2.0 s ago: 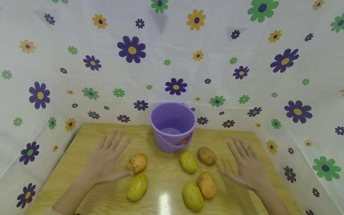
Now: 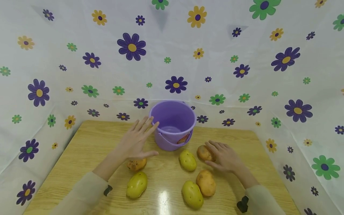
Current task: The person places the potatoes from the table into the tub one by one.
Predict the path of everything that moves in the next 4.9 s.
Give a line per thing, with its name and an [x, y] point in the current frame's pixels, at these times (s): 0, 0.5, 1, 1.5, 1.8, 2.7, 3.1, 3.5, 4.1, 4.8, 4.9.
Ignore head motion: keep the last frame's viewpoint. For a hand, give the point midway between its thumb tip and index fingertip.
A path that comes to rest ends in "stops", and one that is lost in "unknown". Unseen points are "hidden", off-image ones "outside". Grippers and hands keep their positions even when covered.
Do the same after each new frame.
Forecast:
brown potato: [205, 153] [205, 153] [206, 154] [205, 154] [206, 154] [210, 149] [210, 147] [211, 143] [208, 137] [198, 126] [196, 124]
right hand: [205, 150] [205, 151] [204, 151] [204, 151] [204, 151] [208, 148] [208, 146] [208, 142] [206, 135] [196, 126] [194, 124]

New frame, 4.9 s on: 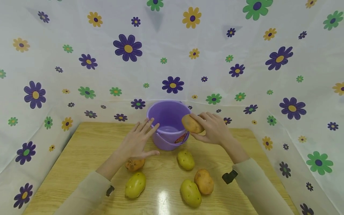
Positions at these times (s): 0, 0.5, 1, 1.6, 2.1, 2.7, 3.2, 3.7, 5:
brown potato: [192, 124] [188, 120] [182, 118] [176, 117] [176, 119] [172, 124] [166, 131] stops
right hand: [191, 124] [187, 120] [182, 118] [176, 117] [175, 119] [175, 118] [175, 119] [179, 125] [197, 165]

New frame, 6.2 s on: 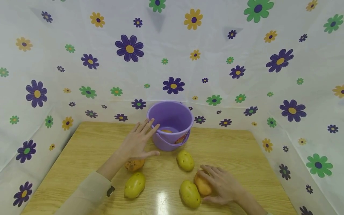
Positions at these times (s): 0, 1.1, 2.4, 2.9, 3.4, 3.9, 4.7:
orange-tan potato: [204, 183] [205, 183] [203, 160] [203, 150] [196, 140] [191, 133] [184, 123]
right hand: [200, 182] [200, 182] [198, 159] [198, 149] [192, 139] [188, 133] [180, 123]

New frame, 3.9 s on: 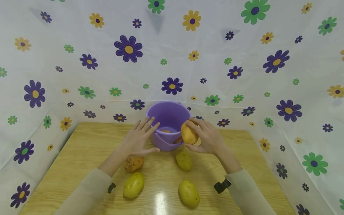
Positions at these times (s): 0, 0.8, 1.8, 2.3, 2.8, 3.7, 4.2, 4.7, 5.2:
orange-tan potato: [190, 133] [183, 123] [176, 117] [174, 116] [173, 117] [173, 119] [174, 131] stops
right hand: [186, 133] [179, 123] [173, 117] [172, 116] [171, 117] [170, 118] [170, 118] [170, 120] [172, 123]

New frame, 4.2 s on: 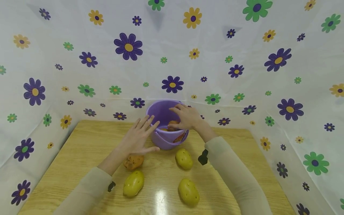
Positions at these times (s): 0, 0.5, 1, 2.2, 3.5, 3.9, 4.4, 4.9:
right hand: [170, 117] [170, 118] [172, 122] [183, 137] [185, 153] [185, 156] [185, 158] [184, 159]

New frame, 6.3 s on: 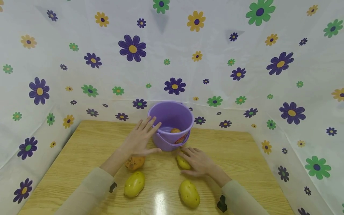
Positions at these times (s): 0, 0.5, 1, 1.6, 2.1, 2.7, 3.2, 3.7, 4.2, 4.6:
yellow-green potato: [185, 161] [185, 161] [185, 161] [187, 164] [190, 166] [193, 166] [194, 165] [193, 165] [191, 165] [190, 164]
right hand: [180, 160] [180, 160] [180, 160] [184, 162] [186, 164] [189, 165] [190, 164] [189, 164] [187, 165] [186, 164]

